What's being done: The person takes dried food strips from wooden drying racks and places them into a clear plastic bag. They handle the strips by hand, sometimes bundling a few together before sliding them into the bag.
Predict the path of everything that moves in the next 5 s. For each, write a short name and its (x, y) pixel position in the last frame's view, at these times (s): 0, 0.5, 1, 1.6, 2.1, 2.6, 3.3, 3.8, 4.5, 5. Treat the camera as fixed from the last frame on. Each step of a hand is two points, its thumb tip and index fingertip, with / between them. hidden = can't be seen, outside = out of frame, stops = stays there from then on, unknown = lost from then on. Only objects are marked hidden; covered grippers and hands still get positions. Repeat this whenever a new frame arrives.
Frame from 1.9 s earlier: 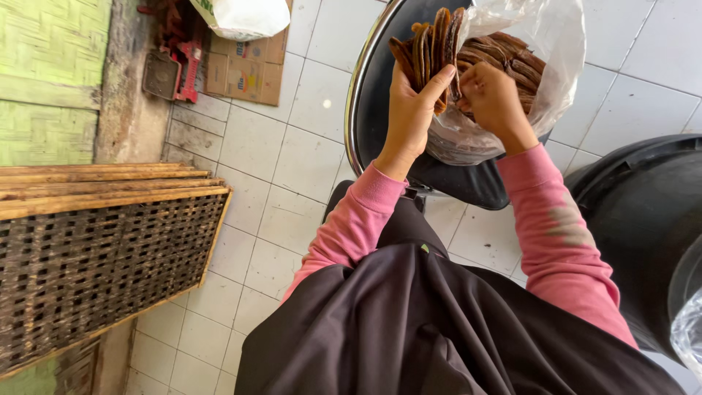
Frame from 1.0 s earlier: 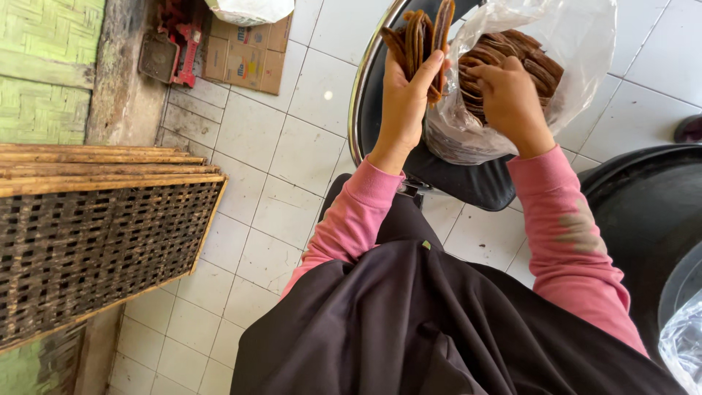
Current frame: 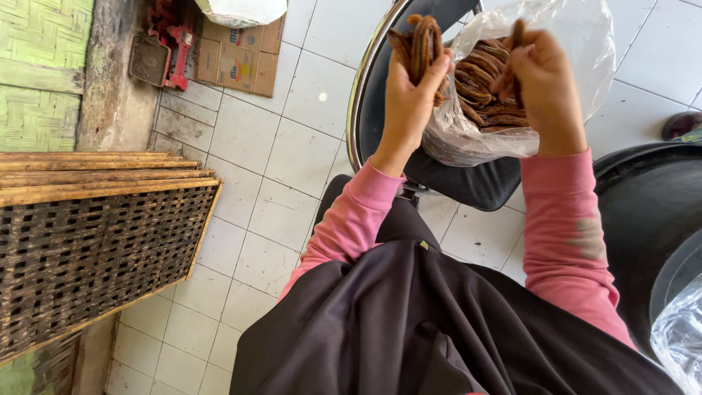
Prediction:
bundle of dried brown strips: (420, 49) (454, 58) (422, 60) (416, 74) (416, 74) (418, 86) (396, 87) (400, 90) (424, 100) (421, 96)
left hand: (447, 59)/(437, 41) (479, 78)/(463, 49) (450, 68)/(439, 55) (439, 80)/(431, 73) (434, 79)/(427, 74) (433, 97)/(425, 83) (418, 93)/(408, 90) (422, 95)/(411, 90) (447, 110)/(434, 93) (433, 99)/(430, 92)
right hand: (508, 56)/(499, 51) (453, 87)/(449, 77) (507, 54)/(492, 54) (455, 104)/(460, 100) (445, 112)/(445, 106) (452, 87)/(445, 84) (443, 109)/(440, 103) (440, 119)/(438, 114) (450, 85)/(445, 82) (449, 101)/(446, 90)

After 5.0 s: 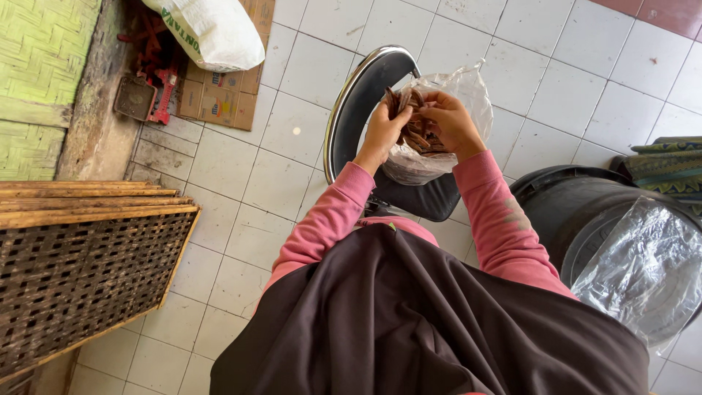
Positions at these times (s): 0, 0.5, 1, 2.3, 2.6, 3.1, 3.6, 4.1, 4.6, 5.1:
bundle of dried brown strips: (397, 104) (389, 97) (398, 103) (378, 98) (368, 95) (369, 102) (382, 97) (369, 102) (382, 111) hidden
left hand: (409, 107)/(406, 100) (404, 101)/(401, 96) (417, 113)/(406, 99) (397, 99)/(391, 88) (387, 96)/(378, 88) (383, 100)/(376, 87) (401, 100)/(395, 93) (382, 103)/(380, 97) (386, 109)/(383, 99) (371, 108)/(353, 88)
right hand: (423, 110)/(420, 100) (414, 129)/(417, 124) (423, 97)/(419, 96) (416, 103)/(409, 106) (422, 114)/(422, 109) (411, 129)/(413, 121) (419, 105)/(414, 101) (415, 122)/(409, 120) (408, 120)/(404, 119) (418, 125)/(416, 118)

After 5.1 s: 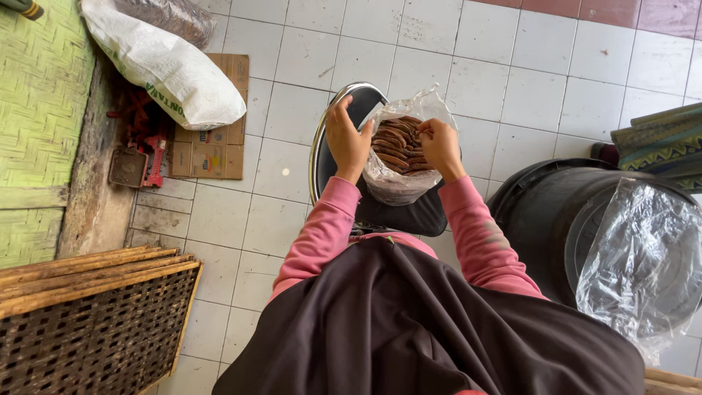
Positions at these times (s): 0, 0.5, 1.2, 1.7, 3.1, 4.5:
left hand: (373, 121)/(354, 102) (367, 119)/(364, 105) (288, 155)/(270, 145) (219, 376)/(197, 382) outside outside
right hand: (421, 134)/(419, 127) (401, 127)/(407, 125) (352, 151)/(361, 109) (389, 150)/(386, 141) outside outside

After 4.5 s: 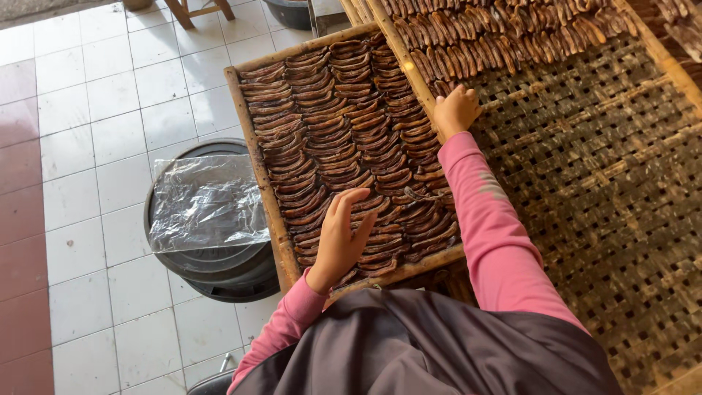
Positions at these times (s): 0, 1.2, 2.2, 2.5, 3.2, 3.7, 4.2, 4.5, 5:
bundle of dried brown strips: hidden (433, 94) (467, 118) (496, 106) (497, 116) (499, 110) (500, 116) (506, 120) (425, 171)
left hand: (374, 215)/(365, 191) (405, 149)/(406, 140) (466, 101)/(465, 95) (494, 89)/(496, 84) (489, 93)/(493, 93) (501, 95)/(505, 93) (505, 101)/(507, 97) (513, 106)/(514, 98) (423, 157)/(418, 143)
right hand: (440, 98)/(457, 94) (434, 101)/(438, 91) (558, 20)/(554, 23) (621, 16)/(631, 6) (595, 20)/(614, 18) (584, 43)/(595, 33) (583, 34)/(593, 26) (559, 37)/(586, 24) (583, 9)/(581, 12)

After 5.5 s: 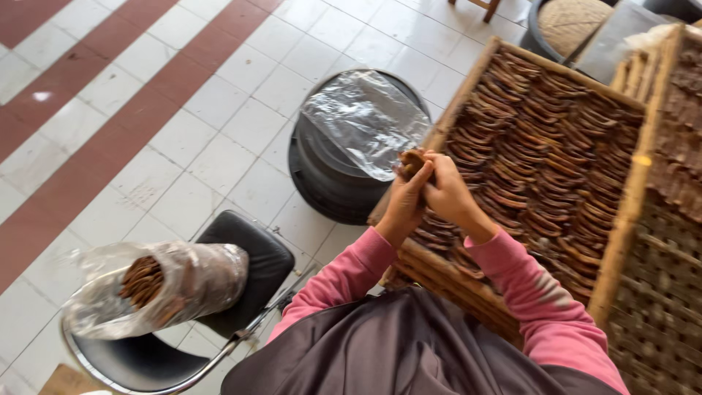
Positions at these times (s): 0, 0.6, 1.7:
bundle of dried brown strips: (414, 168) (255, 224) (167, 300)
left hand: (423, 165)/(426, 154) (261, 212)/(254, 206) (161, 295)/(150, 289)
right hand: (421, 178)/(421, 155) (265, 212)/(261, 209) (213, 256)/(209, 254)

